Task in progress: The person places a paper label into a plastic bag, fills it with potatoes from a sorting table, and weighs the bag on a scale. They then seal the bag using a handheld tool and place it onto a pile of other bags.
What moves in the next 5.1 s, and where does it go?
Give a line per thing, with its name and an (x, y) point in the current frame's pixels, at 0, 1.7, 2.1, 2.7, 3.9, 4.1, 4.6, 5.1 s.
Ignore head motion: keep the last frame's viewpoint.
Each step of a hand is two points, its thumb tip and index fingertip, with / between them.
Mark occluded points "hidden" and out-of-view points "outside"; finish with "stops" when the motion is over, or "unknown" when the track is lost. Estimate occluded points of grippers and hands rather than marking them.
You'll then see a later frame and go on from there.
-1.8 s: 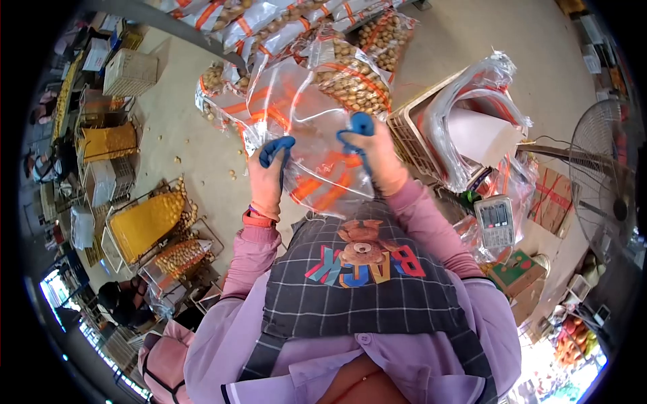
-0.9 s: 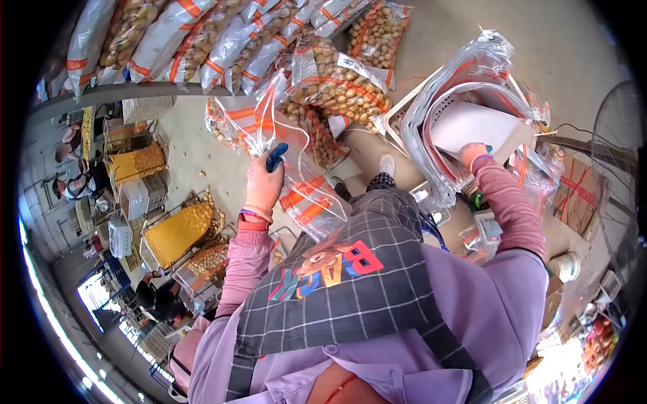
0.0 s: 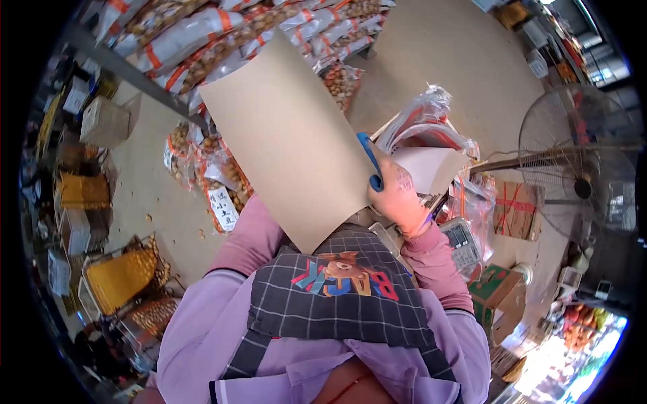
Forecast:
bunch of clear orange-striped plastic bags: hidden (258, 127) (255, 153) (241, 144) (245, 180) (197, 182) (308, 188) (407, 175)
clear orange-striped plastic bag: hidden hidden hidden (264, 136) (315, 167) (362, 154) (407, 159) (475, 166)
white and brown paper sheet: (288, 136) (194, 177) (277, 171) (286, 216) (316, 151) (324, 137) (396, 178) (510, 146)
left hand: (304, 135)/(310, 134) (267, 146)/(263, 143) (267, 157)/(268, 152) (260, 181)/(251, 165) (223, 261)/(233, 218) (154, 212)/(149, 189) (346, 201)/(351, 194) (407, 208)/(411, 205)
right hand: (377, 180)/(372, 145) (220, 212)/(229, 152) (304, 138)/(301, 128) (284, 172)/(286, 169) (304, 110)/(298, 96) (340, 114)/(336, 100) (403, 161)/(400, 144) (497, 135)/(494, 125)

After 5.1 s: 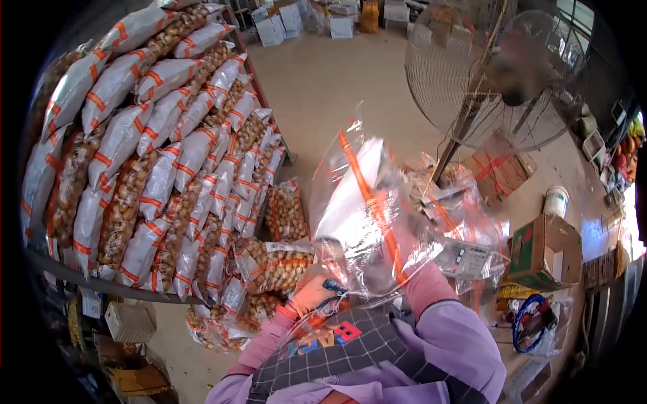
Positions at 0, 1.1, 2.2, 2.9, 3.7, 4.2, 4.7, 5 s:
bunch of clear orange-striped plastic bags: (321, 271) (271, 193) (224, 254) (239, 247) (282, 299) (302, 293) (264, 270) (263, 279)
clear orange-striped plastic bag: (369, 217) (374, 259) (386, 232) (374, 195) (400, 218) (398, 231) (383, 236) (370, 231)
white and brown paper sheet: (352, 192) (321, 243) (324, 230) (314, 193) (361, 187) (362, 192) (325, 219) (315, 219)
left hand: (338, 294)/(344, 289) (264, 220)/(258, 213) (198, 232)/(193, 211) (208, 201)/(214, 192) (293, 277)/(304, 271) (292, 278)/(301, 273) (271, 277)/(268, 273) (253, 283)/(260, 281)
right hand: (364, 174)/(360, 166) (323, 216)/(318, 205) (292, 252)/(302, 229) (288, 197)/(297, 176) (324, 221)/(328, 208) (337, 221)/(328, 217) (337, 218)/(326, 215) (329, 239)/(322, 236)

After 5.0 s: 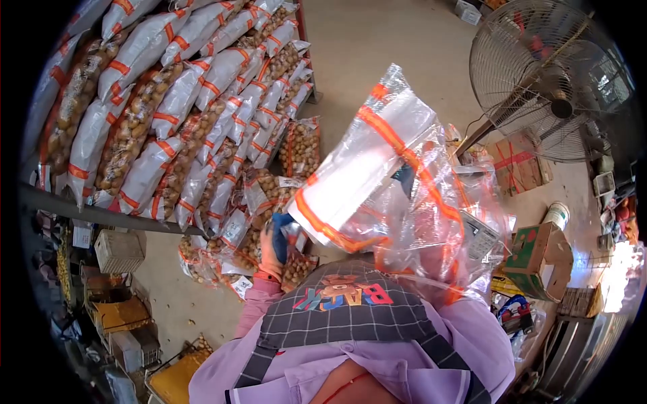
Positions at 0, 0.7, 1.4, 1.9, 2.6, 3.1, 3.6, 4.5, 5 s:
bunch of clear orange-striped plastic bags: (293, 217) (311, 190) (350, 167) (314, 173) (210, 274) (218, 253) (239, 245) (267, 206) (321, 180)
clear orange-striped plastic bag: (399, 187) (491, 210) (505, 208) (484, 194) stops
clear orange-striped plastic bag: hidden hidden hidden hidden hidden hidden hidden (310, 214) (333, 189)
white and brown paper sheet: (359, 162) (485, 164) (488, 182) stops
left hand: (282, 220)/(288, 219) (277, 210)/(279, 208) (332, 180)/(331, 177) (272, 170)/(273, 157) (207, 266)/(204, 255) (217, 257)/(209, 239) (238, 246)/(230, 226) (255, 227)/(255, 214) (308, 209)/(311, 195)
right hand: (388, 186)/(376, 181) (514, 173)/(516, 171) (561, 242)/(562, 240) (431, 246)/(407, 223) (200, 262)/(198, 254) (204, 233)/(208, 234) (227, 211)/(229, 210) (373, 193)/(367, 192) (401, 206)/(398, 198)

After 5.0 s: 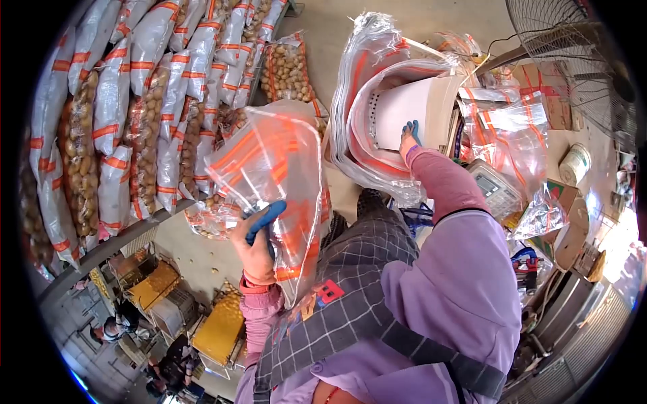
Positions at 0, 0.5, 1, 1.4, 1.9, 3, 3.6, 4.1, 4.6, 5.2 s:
bunch of clear orange-striped plastic bags: (275, 177) (317, 172) (296, 169) (278, 203) (258, 197) (193, 310) (187, 277) (137, 247) (258, 251) (315, 230)
clear orange-striped plastic bag: (293, 187) (328, 226) (300, 243) (278, 256) (251, 272) (194, 345) (246, 350) (301, 251) (322, 233) (414, 140)
white and brown paper sheet: (409, 113) (455, 121) (384, 192) (342, 192) (365, 289) hidden hidden (309, 158) (326, 182) (390, 88)
left hand: (262, 225)/(263, 205) (315, 197)/(327, 193) (334, 226)/(330, 207) (351, 261)/(335, 236) (299, 233)/(293, 219) (222, 347)/(210, 316) (257, 332)/(247, 306) (160, 309)/(153, 299) (340, 294)/(347, 283) (383, 240)/(387, 227)
right hand: (405, 150)/(402, 138) (528, 178)/(525, 149) (400, 215)/(403, 195) (346, 216)/(369, 195) (361, 286)/(366, 260) (270, 214)/(268, 196) (273, 217)/(272, 196) (332, 164)/(332, 133) (349, 172)/(347, 150) (386, 91)/(390, 82)

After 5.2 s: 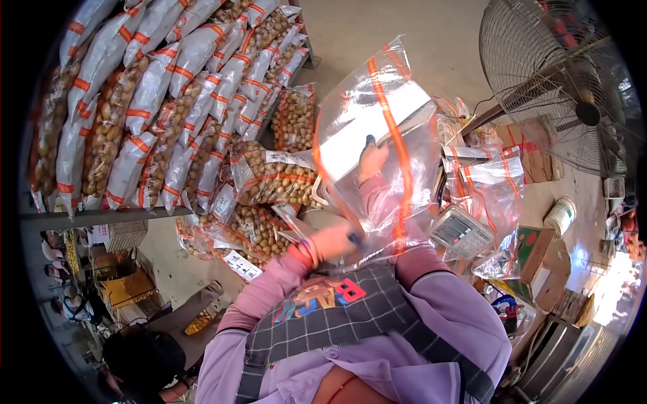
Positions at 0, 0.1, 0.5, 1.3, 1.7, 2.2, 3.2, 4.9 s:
bunch of clear orange-striped plastic bags: (301, 230) (311, 236) (340, 217) (405, 210) (390, 209) (407, 212) (178, 273) (264, 211)
clear orange-striped plastic bag: (379, 151) (395, 152) (401, 139) (477, 149) (512, 175) (522, 191) (469, 197) (469, 197)
white and brown paper sheet: (374, 129) (382, 111) (343, 57) (403, 102) (493, 157) (496, 168) (452, 184) (452, 184)
left hand: (356, 246)/(361, 237) (379, 271)/(385, 261) (397, 251)/(405, 235) (387, 170)/(393, 180) (362, 169)/(372, 179) (390, 178)/(394, 172) (174, 298)/(164, 285) (236, 224)/(236, 218)
right hand: (372, 134)/(377, 127) (377, 121)/(383, 116) (352, 84)/(358, 73) (454, 149)/(455, 139) (538, 180)/(541, 174) (495, 200)/(496, 198) (192, 296)/(194, 286) (335, 232)/(336, 231)

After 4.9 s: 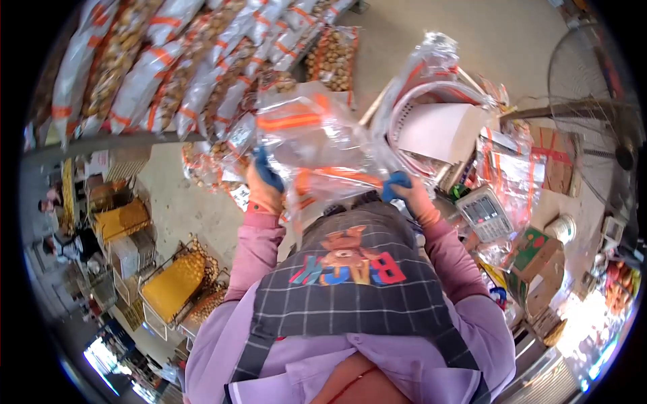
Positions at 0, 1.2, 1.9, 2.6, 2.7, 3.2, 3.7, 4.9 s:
bunch of clear orange-striped plastic bags: (313, 146) (303, 165) (264, 159) (261, 155) (284, 157) (339, 148) (281, 130) (221, 152)
white and brown paper sheet: (437, 131) (423, 79) (344, 95) (347, 89) (409, 97) (437, 198) (405, 169) (335, 9)
left hand: (273, 158)/(274, 151) (314, 148)/(325, 144) (314, 216)/(303, 191) (261, 180)/(254, 163) (262, 173)/(254, 156) (370, 184)/(371, 150) (288, 170)/(281, 148) (235, 212)/(228, 191)
right hand: (392, 186)/(391, 184) (451, 193)/(457, 172) (322, 147)/(336, 136) (328, 129)/(329, 127) (391, 121)/(393, 118) (405, 210)/(415, 191) (331, 202)/(332, 188) (254, 86)/(263, 73)

